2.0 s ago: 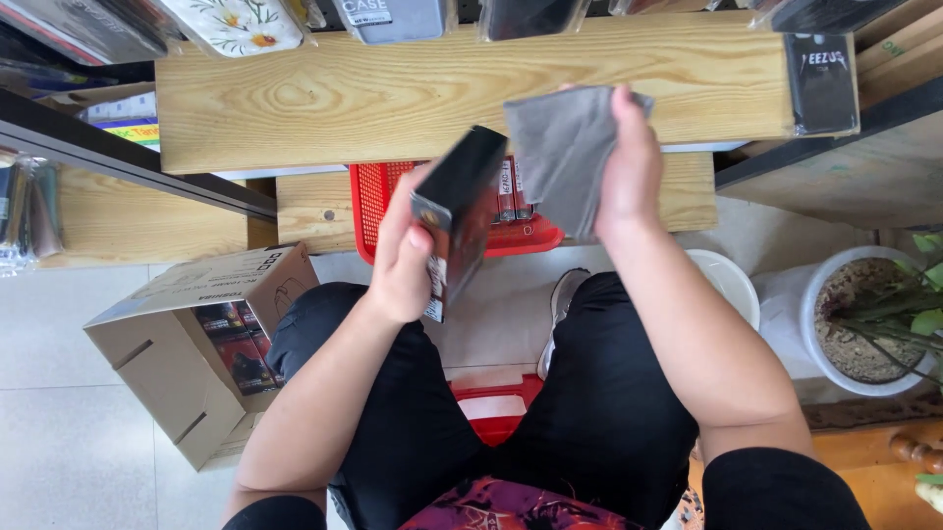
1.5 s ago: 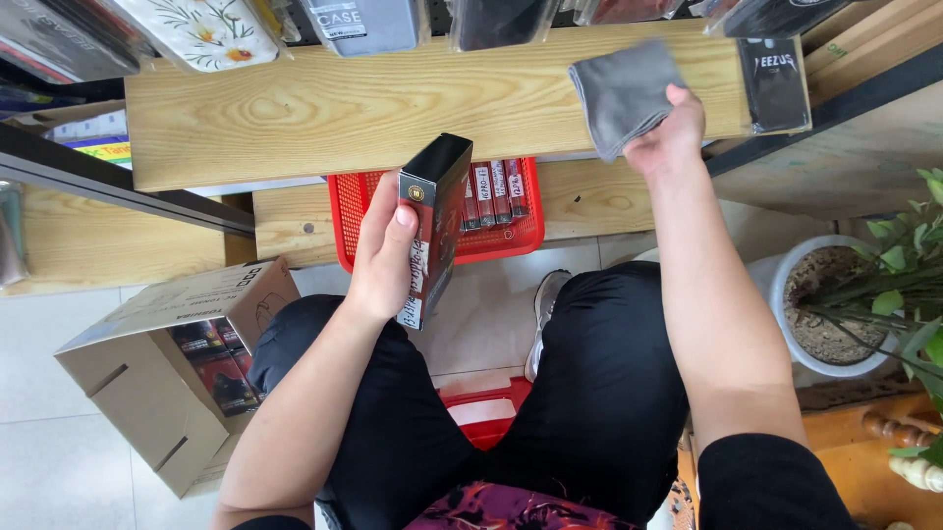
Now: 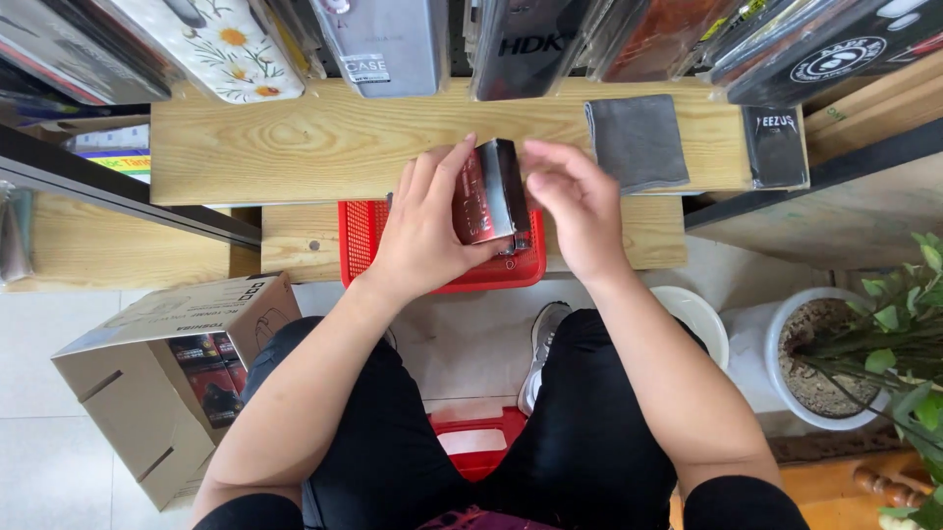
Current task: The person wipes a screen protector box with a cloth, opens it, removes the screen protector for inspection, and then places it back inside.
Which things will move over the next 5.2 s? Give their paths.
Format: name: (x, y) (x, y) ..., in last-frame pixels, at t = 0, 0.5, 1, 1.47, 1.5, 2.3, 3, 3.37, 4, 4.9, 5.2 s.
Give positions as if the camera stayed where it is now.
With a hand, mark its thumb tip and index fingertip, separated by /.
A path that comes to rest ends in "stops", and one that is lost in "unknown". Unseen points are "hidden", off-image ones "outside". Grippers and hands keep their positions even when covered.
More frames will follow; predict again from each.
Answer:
red and black screen protector box: (480, 194) (424, 207) (429, 215) (455, 213) (457, 213) (424, 207) (421, 204) (396, 208) (345, 160) (337, 157) (337, 157)
white paper sleeve: hidden hidden hidden hidden hidden (445, 227) (488, 186) (522, 153) (511, 181) (488, 227) (428, 183)
left hand: (501, 245)/(472, 136) (463, 229)/(471, 158) (456, 257)/(471, 165) (476, 249)/(464, 194) (475, 245)/(460, 194) (474, 214)/(414, 195) (458, 252)/(459, 148) (447, 244)/(423, 154) (392, 135)/(323, 105) (489, 213)/(488, 212) (417, 172)/(423, 175)
right hand: (530, 175)/(524, 145) (502, 215)/(500, 161) (542, 211)/(519, 153) (535, 205)/(481, 196) (534, 208)/(473, 209) (476, 267)/(472, 250) (510, 195)/(517, 202) (599, 139)/(599, 142) (575, 141)/(575, 144) (525, 171)/(521, 160) (448, 267)/(455, 285)

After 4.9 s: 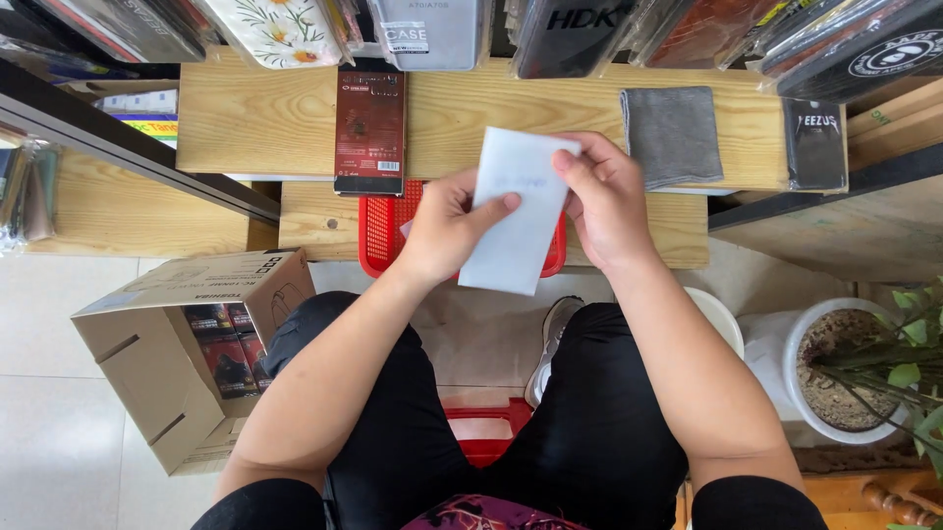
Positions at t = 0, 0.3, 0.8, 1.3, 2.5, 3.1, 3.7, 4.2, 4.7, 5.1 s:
white paper sleeve: (517, 211) (460, 161) (470, 168) (473, 198) (477, 207) (524, 296) (539, 318) (532, 314) (496, 281) (486, 253)
black glass screen protector: hidden hidden hidden hidden (477, 127) (546, 212) (617, 176) (574, 203) (513, 264) (492, 256)
left hand: (521, 195)/(519, 195) (450, 149)/(455, 153) (378, 136)/(434, 152) (422, 165)/(532, 177) (443, 174)/(534, 197) (524, 276)/(574, 284) (546, 307)/(594, 314) (513, 240)/(598, 262) (475, 203)/(555, 224) (453, 187)/(535, 206)
right hand: (560, 155)/(555, 144) (475, 249)/(480, 268) (471, 260)/(472, 270) (466, 262)/(471, 261) (496, 248)/(483, 239) (593, 227)/(514, 156) (719, 104)/(641, 94) (656, 111)/(589, 119) (573, 153)/(519, 148) (547, 190)/(524, 136)

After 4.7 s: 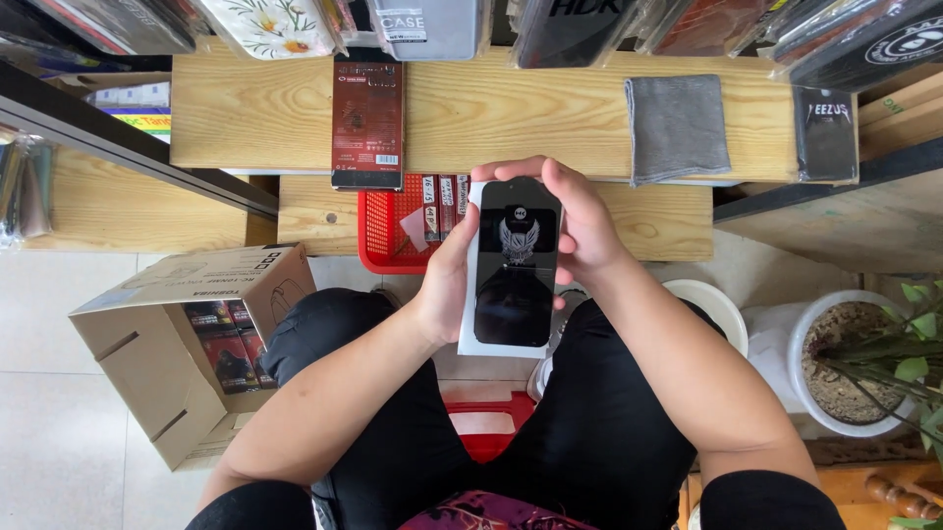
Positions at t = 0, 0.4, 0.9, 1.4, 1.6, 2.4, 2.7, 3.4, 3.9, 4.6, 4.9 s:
white paper sleeve: (498, 280) (488, 251) (476, 238) (452, 224) (432, 211) (452, 222) (471, 238) (409, 201) (451, 228) (469, 239) (439, 222)
black glass screen protector: (516, 262) (494, 254) (481, 244) (460, 233) (441, 220) (458, 228) (476, 245) (423, 209) (455, 230) (471, 246) (445, 219)
left hand: (476, 199)/(559, 220) (454, 183)/(538, 202) (435, 167)/(510, 179) (402, 168)/(488, 167) (365, 162)/(455, 150) (409, 160)/(495, 175) (442, 175)/(503, 182) (358, 154)/(444, 150) (401, 167)/(496, 166) (421, 178)/(514, 199) (389, 160)/(481, 184)
right hand: (578, 146)/(522, 142) (551, 186)/(527, 129) (509, 231)/(489, 155) (483, 297)/(444, 220) (469, 338)/(426, 265) (512, 204)/(532, 208) (493, 225)/(484, 147) (449, 375)/(397, 308) (471, 325)/(418, 274) (524, 248)/(495, 169) (453, 369)/(400, 309)

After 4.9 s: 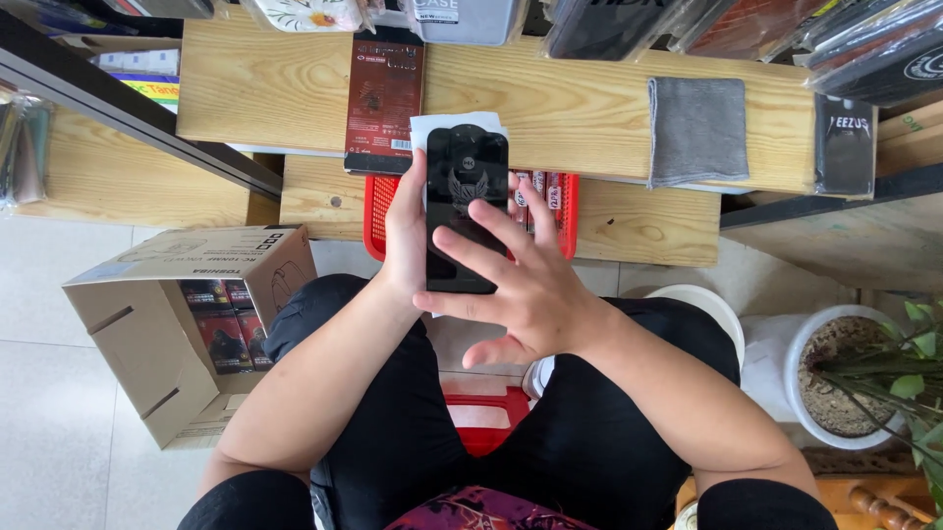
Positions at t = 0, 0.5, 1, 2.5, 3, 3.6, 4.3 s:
white paper sleeve: (461, 213) (492, 238) (505, 256) (466, 218) (415, 182) (422, 188) (421, 202)
black glass screen protector: (467, 211) (496, 238) (512, 261) (477, 212) (422, 172) (427, 174) (417, 177)
left hand: (414, 147)/(507, 177) (466, 172)/(533, 179) (494, 203)/(534, 202) (440, 158)/(487, 158) (375, 128)/(445, 123) (363, 125)/(443, 110) (342, 131)/(390, 80)
right hand: (468, 366)/(415, 301) (501, 297)/(451, 230) (540, 257)/(504, 170) (538, 262)/(512, 165) (517, 322)/(476, 240) (482, 351)/(436, 276) (527, 318)/(490, 235)

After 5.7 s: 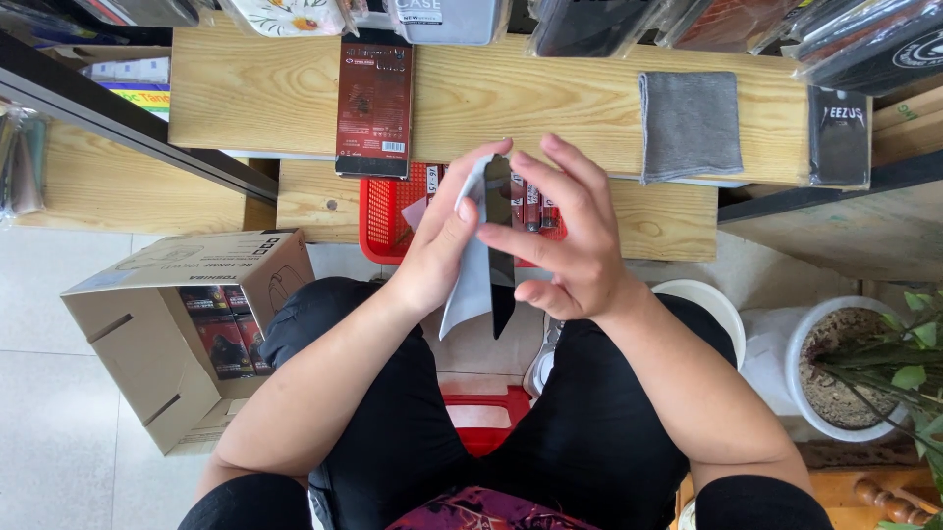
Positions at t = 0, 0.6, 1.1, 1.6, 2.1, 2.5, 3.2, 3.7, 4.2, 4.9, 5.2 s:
white paper sleeve: (469, 258) (494, 227) (486, 208) (451, 212) (456, 214) (461, 216) (459, 217) (462, 219) (465, 219) (497, 223) (471, 246)
black glass screen protector: (500, 246) (521, 242) (521, 219) (574, 200) (570, 207) (573, 212) (580, 219) (582, 228) (583, 230) (531, 213) (500, 198)
left hand: (472, 203)/(508, 148) (546, 271)/(518, 151) (541, 250)/(483, 132) (465, 190)/(453, 122) (461, 188)/(471, 152) (454, 174)/(473, 147) (449, 169)/(467, 144) (453, 172)/(473, 150) (457, 171)/(476, 148) (529, 223)/(519, 151) (486, 191)/(506, 160)
right hand: (529, 298)/(479, 232) (552, 245)/(531, 155) (543, 208)/(535, 133) (650, 148)/(534, 150) (650, 160)/(534, 154) (651, 161)/(547, 123) (659, 174)/(574, 115) (661, 204)/(576, 126) (662, 213)/(573, 129) (537, 191)/(552, 122) (583, 160)/(561, 119)

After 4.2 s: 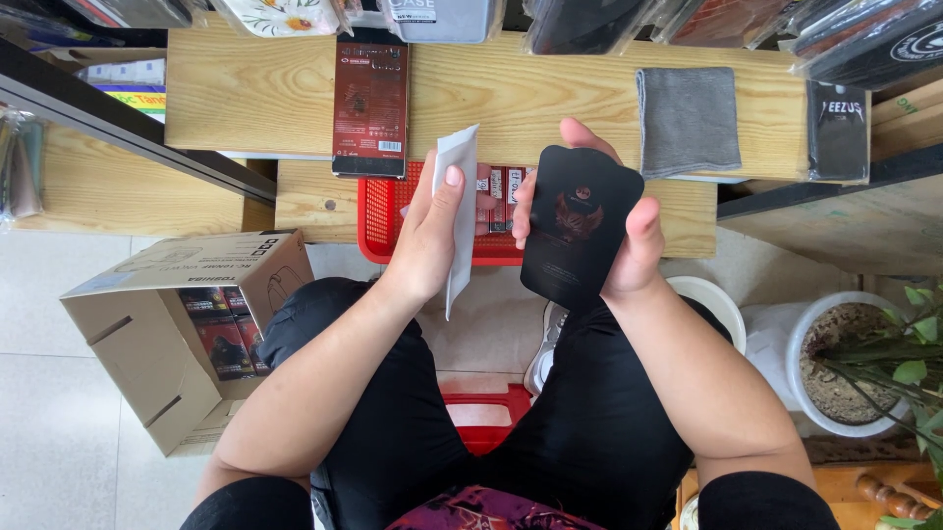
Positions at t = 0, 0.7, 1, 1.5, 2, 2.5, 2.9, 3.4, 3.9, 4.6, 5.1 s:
white paper sleeve: (461, 218) (493, 221) (468, 245) (446, 241) (439, 260) (474, 294) (484, 287) (487, 284) (489, 285) (501, 286) (501, 316)
black glass screen protector: (579, 227) (527, 211) (496, 196) (447, 165) (467, 198) (540, 252) (553, 259) (565, 259) (568, 262) (632, 191) (621, 184)
left hand: (452, 169)/(472, 146) (525, 221)/(515, 148) (482, 189)/(503, 157) (410, 151)/(496, 153) (415, 164)/(512, 186) (511, 230)/(556, 232) (525, 217)/(539, 209) (514, 222)/(542, 219) (507, 223)/(537, 231) (517, 230)/(525, 220) (542, 268)/(546, 268)
right hand: (658, 209)/(568, 126) (533, 189)/(548, 119) (579, 157)/(557, 116) (554, 161)/(529, 158) (553, 188)/(531, 145) (611, 254)/(538, 137) (618, 271)/(531, 157) (636, 265)/(528, 159) (642, 265)/(531, 159) (717, 122)/(616, 81) (699, 110)/(602, 87)

